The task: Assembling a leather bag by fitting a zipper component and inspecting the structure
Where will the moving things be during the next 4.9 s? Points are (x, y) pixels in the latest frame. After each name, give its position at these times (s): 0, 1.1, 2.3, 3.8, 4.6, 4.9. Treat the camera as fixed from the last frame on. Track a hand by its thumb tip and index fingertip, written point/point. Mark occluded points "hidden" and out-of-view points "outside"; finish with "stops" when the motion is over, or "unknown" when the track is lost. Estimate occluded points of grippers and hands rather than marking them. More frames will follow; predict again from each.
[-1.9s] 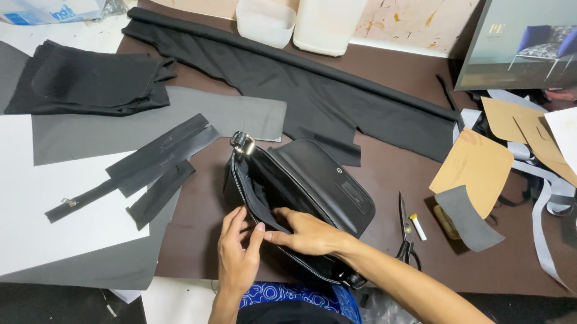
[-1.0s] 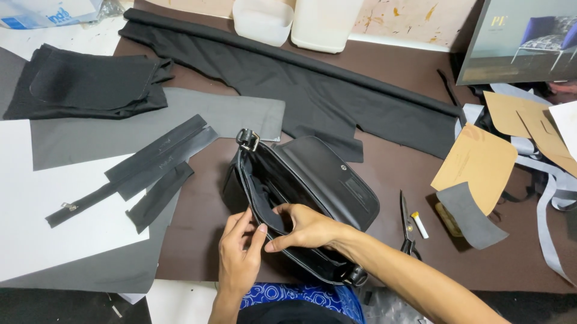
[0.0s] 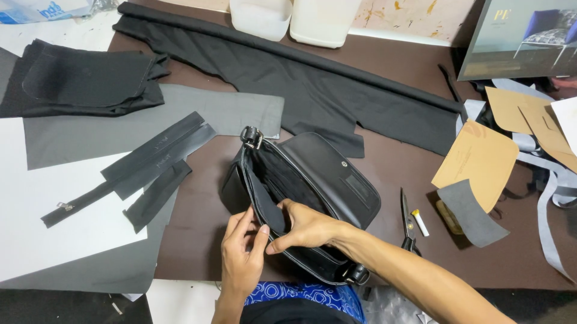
left hand: (264, 229)/(254, 202) (275, 228)/(251, 189) (271, 225)/(250, 196) (274, 216)/(278, 196) (275, 221)/(276, 207) (278, 225)/(281, 213)
right hand: (270, 251)/(271, 219) (287, 219)/(276, 206) (278, 227)/(279, 224) (285, 234)/(281, 219) (339, 247)/(328, 225) (355, 299)/(364, 286)

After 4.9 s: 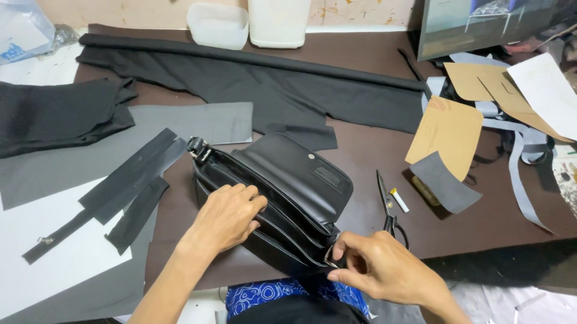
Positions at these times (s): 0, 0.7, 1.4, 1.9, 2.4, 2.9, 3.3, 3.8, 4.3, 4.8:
black leather flap bag: (269, 202) (286, 179) (282, 187) (279, 191) (279, 193) (279, 204) (278, 195) (278, 189) stops
left hand: (255, 222)/(256, 210) (285, 206)/(286, 201) (277, 222)/(272, 201) (275, 238)/(270, 223) (271, 253)/(260, 247) (264, 270)/(267, 260) (262, 251)/(268, 247) (270, 236)/(275, 212) (271, 233)/(275, 212) (269, 226)/(275, 228)
right hand: (327, 276)/(337, 263) (358, 219)/(367, 201) (335, 217)/(329, 210) (316, 227)/(315, 208) (314, 241)/(315, 231) (310, 261)/(318, 250) (309, 241)/(319, 235) (308, 227)/(316, 220) stops

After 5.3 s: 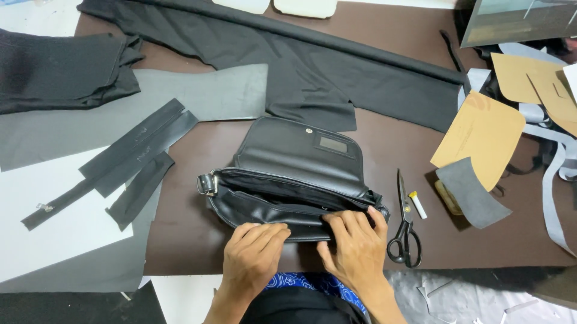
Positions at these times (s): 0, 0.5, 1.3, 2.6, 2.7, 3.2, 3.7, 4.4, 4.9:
black leather flap bag: (293, 186) (293, 186) (293, 187) (293, 186) (292, 185) (291, 185) (294, 187) (299, 183) (312, 188)
left hand: (280, 230)/(287, 233) (279, 230)/(285, 234) (314, 246)/(322, 216) (310, 245)/(322, 218) (309, 245)/(321, 218) (304, 246)/(319, 217) (313, 240)/(324, 211) (318, 240)/(319, 210) (321, 237)/(316, 230)
right hand: (324, 235)/(326, 220) (324, 239)/(323, 228) (327, 247)/(325, 232) (356, 216)/(376, 189) (353, 218)/(373, 187) (369, 223)/(373, 188) (381, 201)/(369, 197) (401, 215)/(404, 205) (390, 216)/(391, 210)

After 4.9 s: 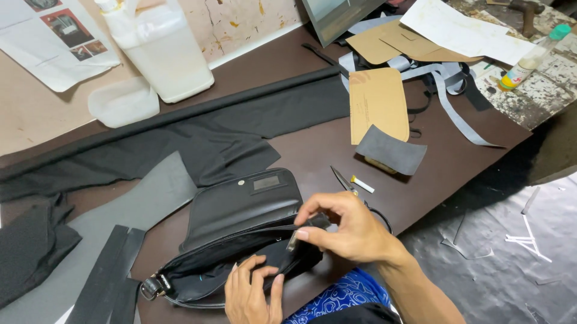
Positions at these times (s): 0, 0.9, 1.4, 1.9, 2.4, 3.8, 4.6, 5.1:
left hand: (280, 274)/(275, 270) (278, 275)/(277, 274) (277, 276)/(275, 273) (277, 279)/(274, 274) (278, 277)/(274, 272) (250, 299)/(238, 292) (177, 308)/(157, 297) (178, 311)/(161, 297)
right hand: (297, 231)/(299, 224) (365, 219)/(362, 214) (296, 262)/(291, 254) (354, 209)/(351, 214) (377, 202)/(377, 212) (305, 276)/(297, 266) (304, 274)/(300, 267) (287, 254)/(279, 247)

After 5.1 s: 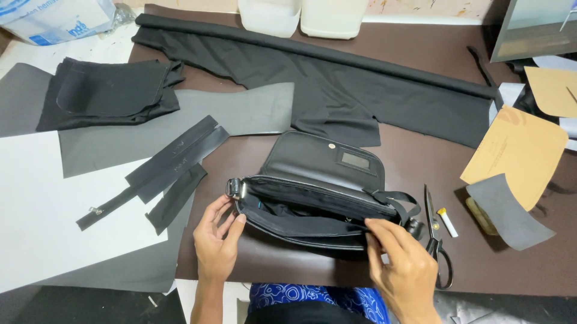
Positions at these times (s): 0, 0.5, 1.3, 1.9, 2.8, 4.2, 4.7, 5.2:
black leather flap bag: (317, 198) (318, 197) (318, 196) (316, 203) (319, 187) (322, 211) stops
left hand: (241, 217)/(231, 196) (241, 220)/(230, 196) (243, 221)/(231, 197) (241, 224)/(231, 201) (252, 233)/(219, 209) (266, 242)/(271, 233) (278, 189)/(276, 176) (268, 184)/(279, 176)
right hand: (365, 236)/(363, 225) (313, 218)/(310, 213) (314, 227)/(307, 221) (302, 236)/(304, 236) (370, 243)/(361, 239) (370, 262)/(362, 249) (379, 215)/(380, 200) (388, 210)/(381, 202)

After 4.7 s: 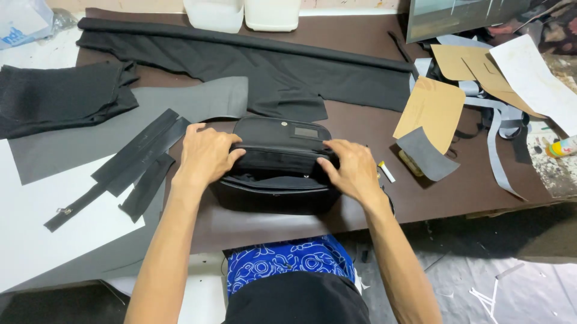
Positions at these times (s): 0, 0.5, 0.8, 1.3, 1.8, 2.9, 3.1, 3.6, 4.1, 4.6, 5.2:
left hand: (241, 153)/(238, 144) (231, 144)/(239, 139) (222, 155)/(224, 144) (224, 148)/(227, 146) (223, 151)/(225, 149) (223, 158)/(225, 149) (221, 159)/(226, 148) (218, 161)/(225, 146) (218, 160)/(224, 145) (280, 164)/(280, 150) (279, 155)/(282, 151)
right hand: (323, 158)/(323, 148) (331, 155)/(326, 151) (330, 152)/(325, 149) (346, 146)/(339, 144) (322, 154)/(322, 141) (335, 162)/(330, 153) (338, 163)/(331, 153) (340, 165)/(330, 155) stops

